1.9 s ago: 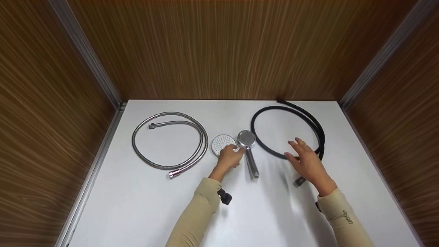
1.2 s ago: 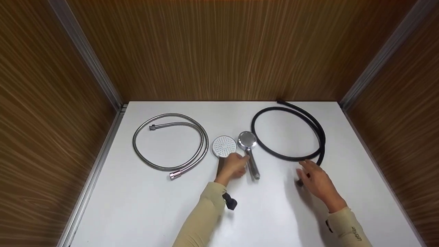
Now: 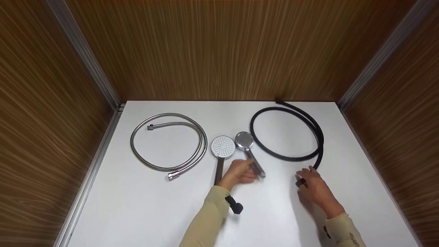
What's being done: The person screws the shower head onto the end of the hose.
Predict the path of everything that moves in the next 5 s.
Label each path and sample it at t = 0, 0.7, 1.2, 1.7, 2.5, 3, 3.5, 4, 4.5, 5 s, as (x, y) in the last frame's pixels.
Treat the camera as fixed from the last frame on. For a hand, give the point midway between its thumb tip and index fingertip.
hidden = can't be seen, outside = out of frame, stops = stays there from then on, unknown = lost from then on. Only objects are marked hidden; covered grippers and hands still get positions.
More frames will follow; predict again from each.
small chrome shower head: (247, 150) (247, 149) (247, 149) (248, 148) (248, 148) (248, 148) (248, 147) (241, 144) (239, 143) (236, 143)
left hand: (256, 161) (260, 160) (260, 161) (261, 162) (260, 160) (263, 159) (266, 160) (263, 152) (261, 148) (259, 146)
right hand: (303, 177) (276, 172) (274, 173) (287, 175) (303, 183) (301, 179) (294, 173) (285, 164) (276, 161) (272, 158)

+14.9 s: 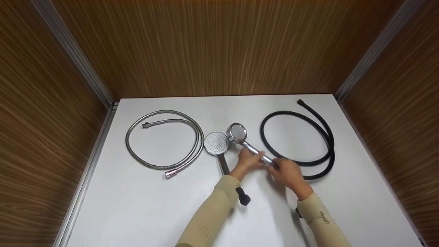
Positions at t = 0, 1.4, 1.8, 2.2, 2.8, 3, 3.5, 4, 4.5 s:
small chrome shower head: (244, 143) (243, 144) (242, 146) (240, 149) (240, 151) stops
left hand: (264, 150) (262, 152) (261, 153) (259, 153) (229, 141) (213, 143) (215, 155) (206, 154) (188, 164)
right hand: (274, 165) (275, 165) (276, 165) (277, 165) (273, 159) (267, 157) (249, 160) (239, 164) (235, 164)

